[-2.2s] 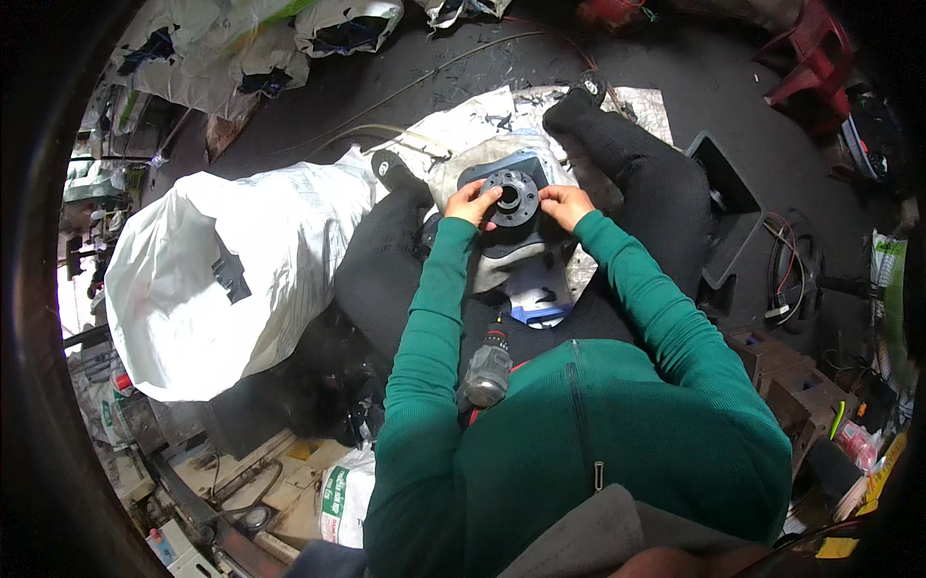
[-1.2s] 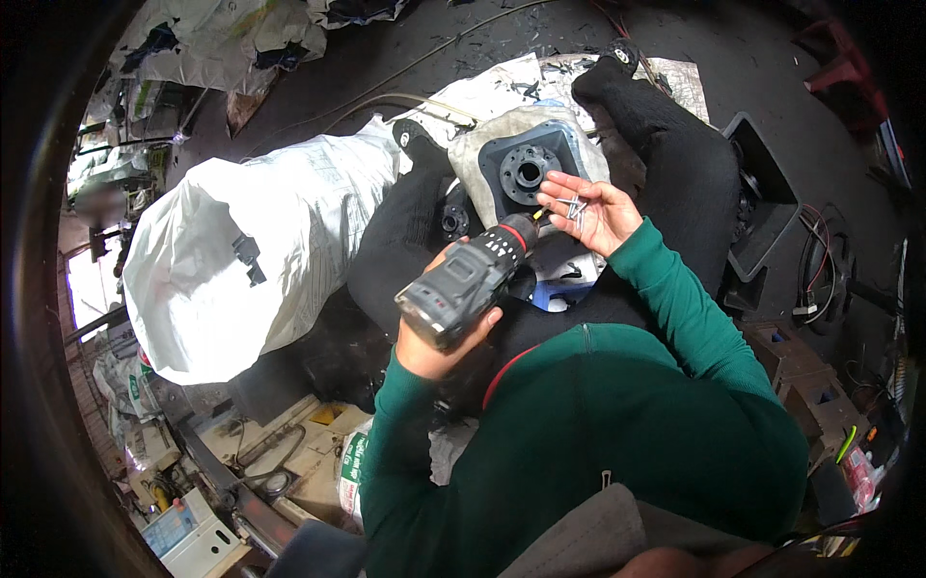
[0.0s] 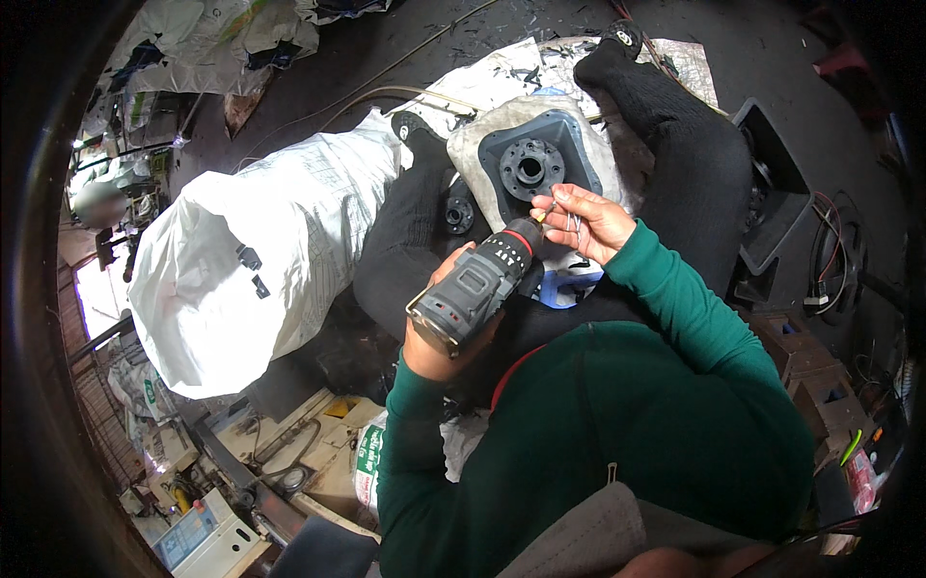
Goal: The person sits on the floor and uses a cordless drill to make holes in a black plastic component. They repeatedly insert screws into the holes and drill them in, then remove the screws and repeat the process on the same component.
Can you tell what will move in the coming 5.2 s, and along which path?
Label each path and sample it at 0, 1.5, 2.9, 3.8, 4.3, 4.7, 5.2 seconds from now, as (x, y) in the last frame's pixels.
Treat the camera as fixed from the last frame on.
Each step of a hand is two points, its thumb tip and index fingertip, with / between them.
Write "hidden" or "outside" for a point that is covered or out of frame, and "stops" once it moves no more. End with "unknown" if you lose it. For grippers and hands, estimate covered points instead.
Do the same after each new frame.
grey cordless drill: (475, 288) (446, 256) (424, 190) (434, 214) (489, 265) (467, 261) (462, 276)
left hand: (485, 307)/(486, 271) (463, 265)/(459, 215) (437, 217)/(434, 185) (462, 257)/(454, 211) (509, 292)/(509, 241) (488, 301)/(489, 267) (484, 323)/(483, 290)
right hand: (563, 191)/(553, 193) (575, 171)/(559, 181) (536, 173)/(548, 181) (560, 162)/(561, 163) (581, 188)/(559, 172) (575, 199)/(549, 175) (568, 209)/(535, 189)

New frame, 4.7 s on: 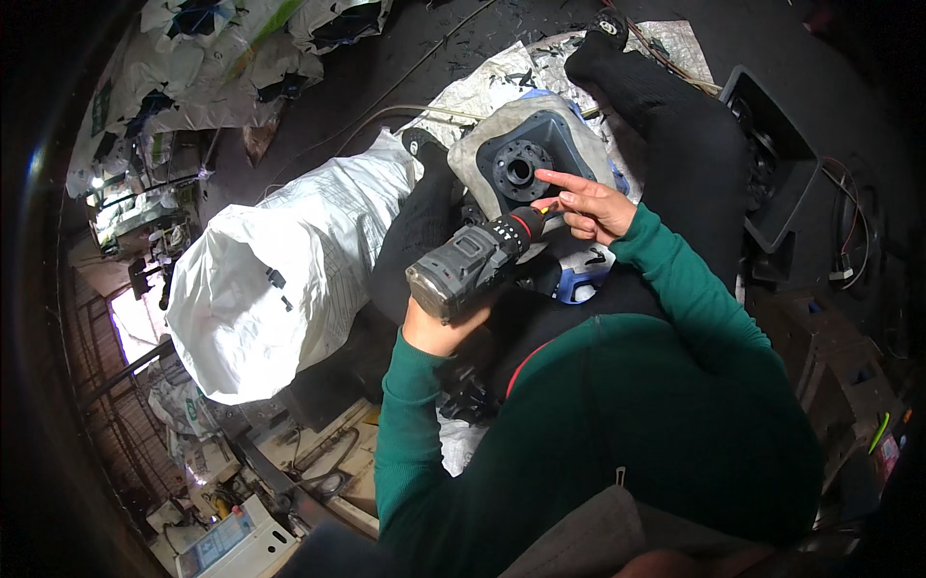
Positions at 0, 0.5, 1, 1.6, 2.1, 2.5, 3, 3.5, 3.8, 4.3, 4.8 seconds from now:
grey cordless drill: (470, 266) (465, 280) (451, 281) (450, 258) (465, 232) (468, 230) (457, 248) (504, 282) (499, 284) (499, 285) (464, 255)
handful of silver screws: (565, 209) (554, 214) (544, 218) hidden hidden hidden hidden (584, 217) (582, 213) (577, 215) (591, 214)
left hand: (485, 301)/(482, 269) (481, 321)/(478, 291) (470, 319)/(466, 283) (461, 279)/(454, 234) (459, 254)/(466, 210) (468, 244)/(478, 206) (472, 280)/(468, 231) (512, 305)/(515, 258) (513, 308)/(513, 262) (507, 306)/(511, 259) (480, 279)/(482, 238)
right hand: (563, 196)/(539, 176) (556, 206)/(527, 191) (547, 202)/(541, 207) (566, 188)/(564, 196) (550, 176)/(550, 178) (547, 179)/(550, 187) (556, 164)/(558, 165) (582, 193)/(558, 176) (578, 192)/(556, 175) (574, 191)/(555, 176) (580, 186)/(568, 177)

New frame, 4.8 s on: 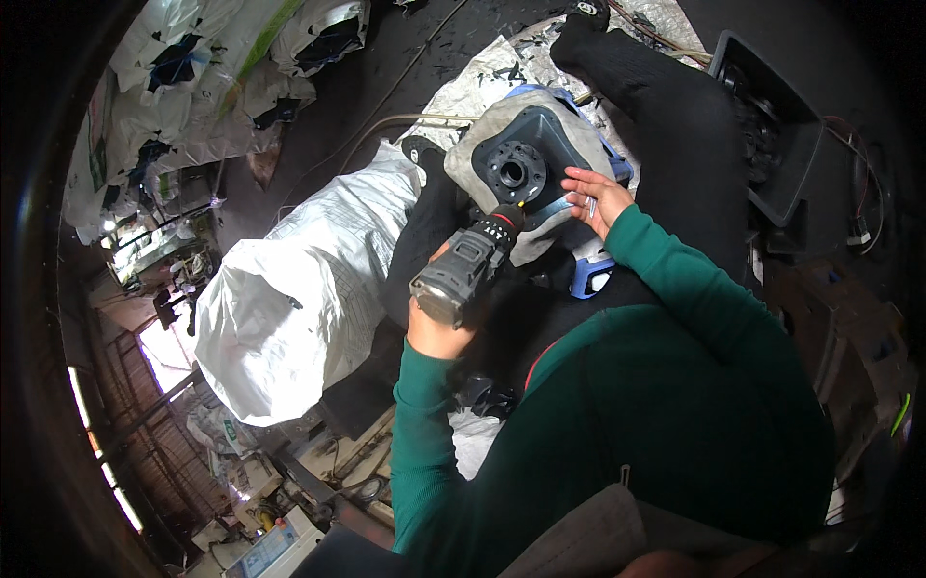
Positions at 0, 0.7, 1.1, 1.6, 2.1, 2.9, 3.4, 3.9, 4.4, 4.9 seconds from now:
grey cordless drill: (463, 269) (475, 230) (486, 237) (477, 256) (503, 279) (453, 227) (453, 198) (456, 207) (479, 217) (551, 357)
black square plastic horn: (524, 165) (524, 165) (524, 165) (524, 165) (524, 165) (524, 165) (524, 165) (524, 165) (521, 159) (419, 367)
round black flange with holes: (514, 172) (514, 172) (514, 172) (514, 172) (514, 172) (514, 172) (514, 172) (514, 172) (520, 170) (411, 388)
handful of silver screws: (592, 207) hidden hidden (589, 204) (573, 213) hidden hidden hidden hidden hidden
left hand: (481, 289)/(478, 250) (480, 246)/(490, 201) (487, 238)/(498, 196) (496, 284)/(490, 237) (520, 304)/(506, 258) (470, 247)/(465, 213) (458, 228)/(451, 192) (453, 222)/(463, 169) (481, 252)/(472, 204) (556, 368)/(536, 333)
right hand: (578, 179)/(564, 171) (539, 201)/(543, 202) (541, 204)/(547, 206) (567, 184)/(558, 178) (568, 194)/(549, 177) (553, 157)/(553, 163) (530, 173)/(539, 179) (529, 174)/(534, 177) (532, 169)/(543, 165) (439, 345)/(421, 336)

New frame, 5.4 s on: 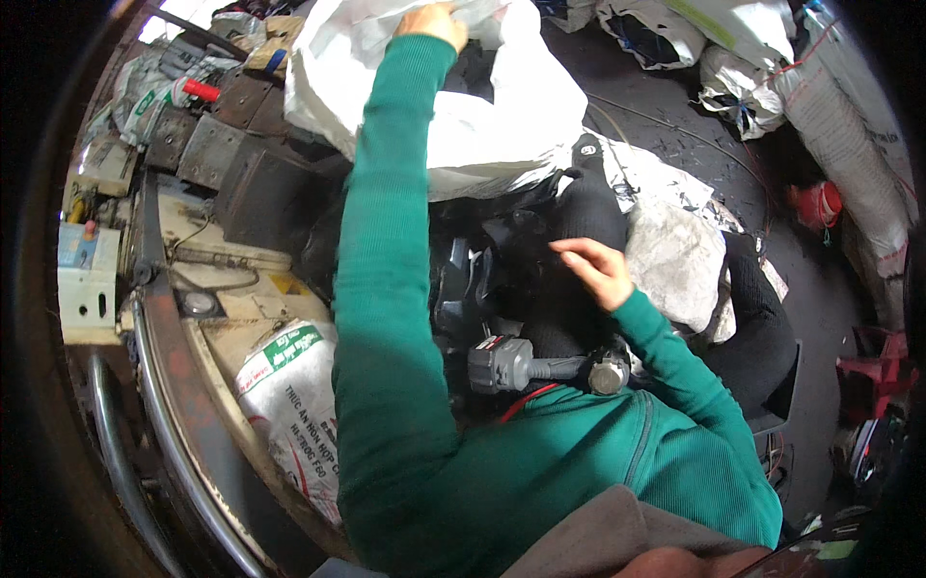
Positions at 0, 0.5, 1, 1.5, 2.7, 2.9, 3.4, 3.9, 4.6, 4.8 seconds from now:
grey cordless drill: (557, 368) (557, 368) (557, 368) (557, 368) (572, 333) (583, 300) (651, 296) (656, 290) (643, 293) (644, 259)
black square plastic horn: hidden (442, 81) (434, 1) (674, 256) (670, 265) stops
left hand: (467, 38)/(458, 31) (438, 86)/(430, 84) outside (693, 285)/(714, 279) (587, 363)/(582, 332) (597, 336)/(595, 308) (670, 335)/(679, 273) (676, 333)/(688, 269) (665, 332)/(672, 271) (670, 298)/(667, 251)
right hand: (573, 259)/(562, 247) (835, 381)/(841, 314) unknown

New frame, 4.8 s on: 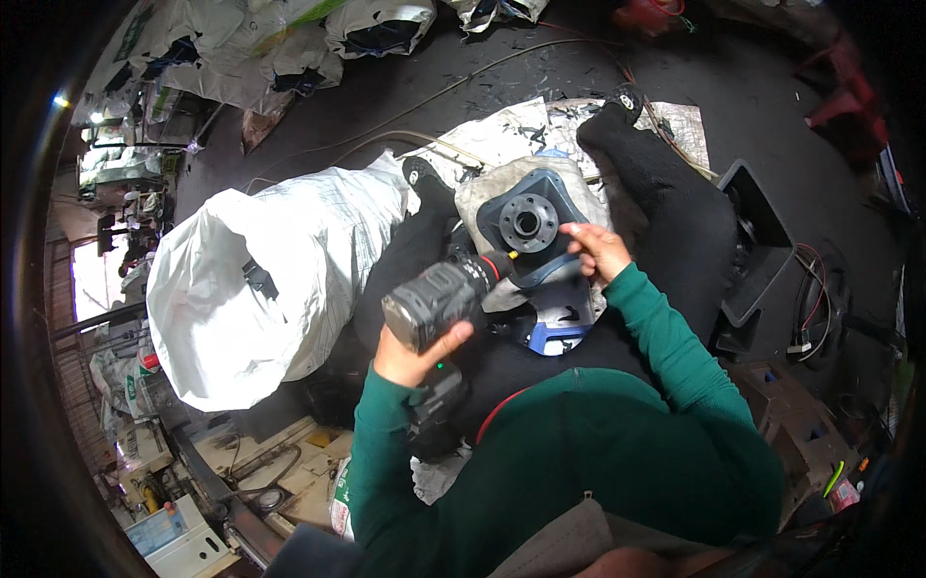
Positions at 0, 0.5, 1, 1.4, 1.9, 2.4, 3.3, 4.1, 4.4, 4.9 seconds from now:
grey cordless drill: (441, 301) (445, 239) (444, 232) (440, 231) (452, 237) (449, 236) (486, 319) (453, 277) (467, 264) (492, 263)
left hand: (469, 331)/(446, 284) (468, 266)/(449, 241) (453, 269)/(446, 238) (446, 268)/(442, 236) (454, 274)/(450, 241) (467, 273)/(457, 244) (495, 365)/(493, 317) (459, 324)/(454, 281) (469, 301)/(468, 258) (475, 291)/(489, 250)
right hand: (566, 233)/(557, 234) (538, 213)/(540, 219) (530, 216)/(530, 221) (529, 218)/(530, 222) (535, 226)/(543, 229) (539, 223)/(549, 222) (578, 281)/(565, 222) (565, 215)/(566, 199) (545, 224)/(549, 222) (540, 229)/(546, 233)

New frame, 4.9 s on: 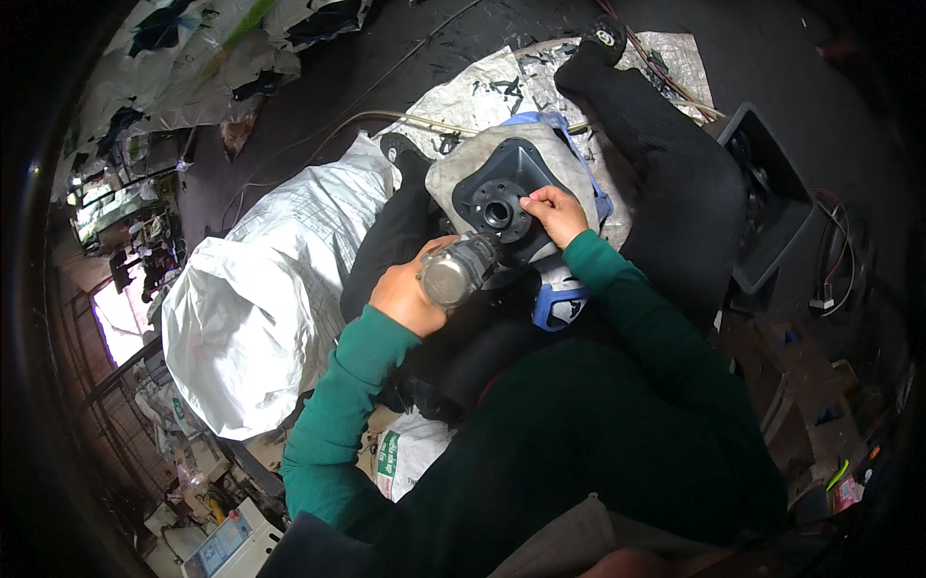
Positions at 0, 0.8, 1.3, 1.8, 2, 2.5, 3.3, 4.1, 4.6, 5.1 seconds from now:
grey cordless drill: (459, 269) (431, 324) (462, 357) (482, 361) (487, 359) (487, 355) (481, 354) (500, 362) (481, 349) (465, 345)
handful of silver screws: hidden (722, 312) (722, 312) (719, 309) (718, 308) (715, 306) (730, 349) (599, 533) (585, 468) (573, 397)
left hand: (446, 300)/(454, 255) (446, 347)/(449, 320) (466, 382)/(455, 346) (482, 382)/(474, 347) (486, 381)/(477, 345) (485, 377)/(478, 342) (482, 378)/(473, 343) (502, 377)/(507, 351) (484, 360)/(487, 330) (461, 360)/(468, 328)
right hand: (521, 203)/(530, 204) (547, 205)/(562, 180) (682, 264)/(685, 253) (681, 256)/(681, 251) (681, 253)/(681, 250) (684, 262)/(688, 257) (705, 268)/(699, 257) (601, 249)/(596, 211) (562, 248)/(554, 214) (540, 247)/(528, 218)

